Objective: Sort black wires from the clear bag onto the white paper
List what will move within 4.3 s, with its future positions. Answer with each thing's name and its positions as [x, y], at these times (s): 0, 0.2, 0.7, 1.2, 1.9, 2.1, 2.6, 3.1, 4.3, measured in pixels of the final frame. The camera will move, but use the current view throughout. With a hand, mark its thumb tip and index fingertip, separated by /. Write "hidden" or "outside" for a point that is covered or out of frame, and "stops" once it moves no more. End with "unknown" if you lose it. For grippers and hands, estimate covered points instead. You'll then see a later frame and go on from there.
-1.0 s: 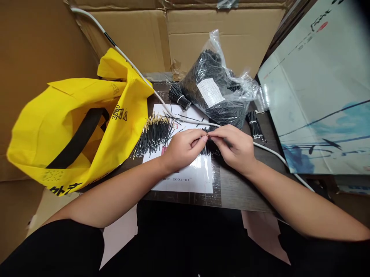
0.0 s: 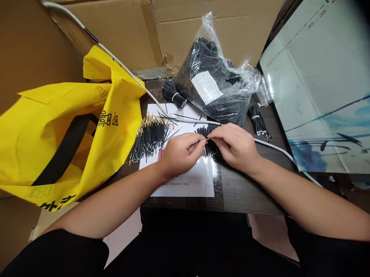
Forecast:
short black wire: [201, 142] [201, 142] [204, 141] [203, 138] [204, 136] [205, 137] [199, 138] [204, 138] [198, 150]
left hand: [204, 143]/[206, 146] [204, 144]/[206, 147] [209, 144]/[212, 144] [204, 141]/[203, 150] [206, 137]/[209, 146] [207, 137]/[208, 149] [198, 137]/[196, 148] [210, 143]/[208, 150] [207, 134]/[203, 145]
right hand: [214, 140]/[208, 139] [214, 140]/[207, 140] [212, 141]/[210, 137] [213, 143]/[203, 130] [215, 144]/[205, 128] [215, 144]/[204, 133] [208, 150]/[200, 130] [208, 149]/[200, 128] [204, 160]/[199, 158]

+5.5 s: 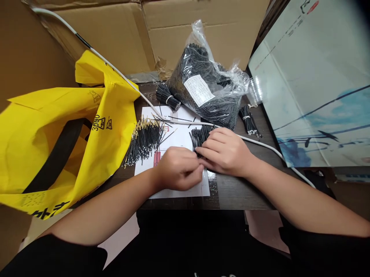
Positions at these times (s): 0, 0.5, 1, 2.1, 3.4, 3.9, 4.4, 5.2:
short black wire: hidden [165, 126] [168, 124] [192, 142] [189, 139] [188, 139] [187, 139] [191, 139]
left hand: [202, 167]/[185, 177] [205, 178]/[189, 185] [202, 169]/[185, 179] [201, 142]/[200, 147] [196, 139]/[201, 139] [195, 138]/[200, 136] [192, 139]/[195, 144] [192, 139]/[198, 142]
right hand: [197, 160]/[203, 155] [172, 129]/[173, 131] [182, 127]/[182, 131] [194, 90]/[194, 91] [221, 87]/[224, 89] [227, 43]/[219, 40] [199, 137]/[192, 136] [205, 134]/[199, 135]

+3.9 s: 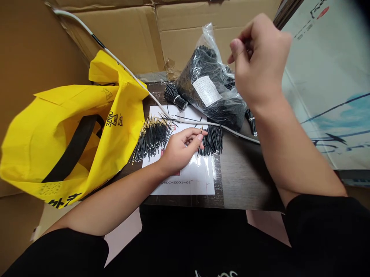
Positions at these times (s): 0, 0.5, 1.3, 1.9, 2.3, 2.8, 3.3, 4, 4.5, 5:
short black wire: [195, 137] [195, 137] [198, 137] [198, 139] [201, 139] stops
left hand: [203, 136]/[207, 134] [200, 137]/[203, 142] [200, 137]/[205, 140] [199, 139]/[203, 143] [204, 141]/[206, 144] [207, 137]/[207, 139] [207, 138]/[205, 141] [206, 137]/[207, 144] stops
right hand: [239, 44]/[231, 42] [207, 135]/[200, 135] [212, 133]/[207, 133] [211, 137]/[205, 137] [209, 135]/[209, 132] [211, 134]/[201, 124] [211, 134]/[203, 128] [211, 134]/[207, 133] [209, 135]/[211, 138] [208, 137]/[201, 129]

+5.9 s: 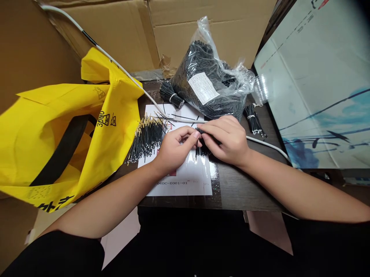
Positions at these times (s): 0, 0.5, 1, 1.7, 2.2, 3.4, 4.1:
short black wire: [197, 140] [193, 140] [201, 159] [213, 141] [218, 138] [220, 141] [220, 142]
left hand: [201, 133]/[200, 140] [192, 123]/[194, 129] [170, 115]/[193, 127] [183, 124]/[191, 138] [203, 150]/[203, 152] [204, 151]/[203, 153] [197, 143]/[196, 148]
right hand: [205, 136]/[199, 130] [194, 146]/[199, 153] [217, 173]/[228, 177] [214, 143]/[219, 149] [223, 130]/[223, 128] [217, 130]/[217, 129] [229, 129]/[231, 132]

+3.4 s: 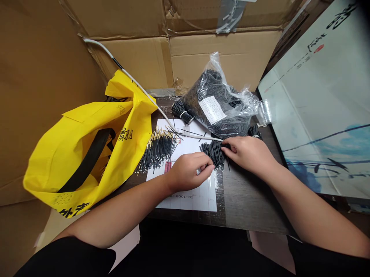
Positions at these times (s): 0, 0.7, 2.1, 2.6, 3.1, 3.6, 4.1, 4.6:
short black wire: hidden hidden hidden hidden hidden hidden [164, 145] [180, 148]
left hand: [212, 167]/[211, 169] [206, 159]/[204, 164] [212, 185]/[209, 188] [213, 183]/[212, 186] [213, 179]/[213, 183] stops
right hand: [224, 147]/[224, 145] [236, 147]/[237, 150] [165, 139]/[170, 139] [170, 143]/[168, 145] [166, 141]/[167, 142] [169, 141]/[169, 143] [169, 143]/[168, 144] [187, 136]/[186, 140]

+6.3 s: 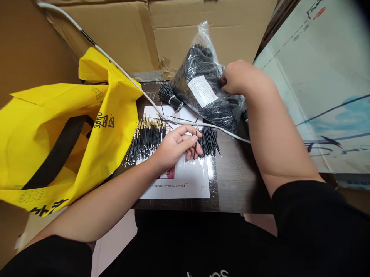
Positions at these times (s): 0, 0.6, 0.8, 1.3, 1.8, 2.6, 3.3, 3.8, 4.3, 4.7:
short black wire: [195, 145] [195, 147] [193, 148] [187, 141] [191, 139] [196, 138] [199, 137] [197, 138] [195, 138] [197, 142]
left hand: [199, 137]/[199, 136] [200, 139]/[196, 140] [198, 139]/[194, 142] [191, 126]/[189, 135] [194, 134]/[192, 145] [202, 138]/[201, 148] [202, 139]/[205, 147] [201, 140]/[202, 147] [201, 137]/[194, 146] [204, 138]/[201, 143]
right hand: [225, 90]/[224, 86] [227, 85]/[224, 84] [229, 80]/[226, 80] [207, 84]/[200, 87] [199, 140]/[194, 138] [203, 136]/[202, 135] [207, 135]/[207, 135] [203, 136]/[203, 138] [201, 138]/[196, 133] [202, 139]/[196, 132]

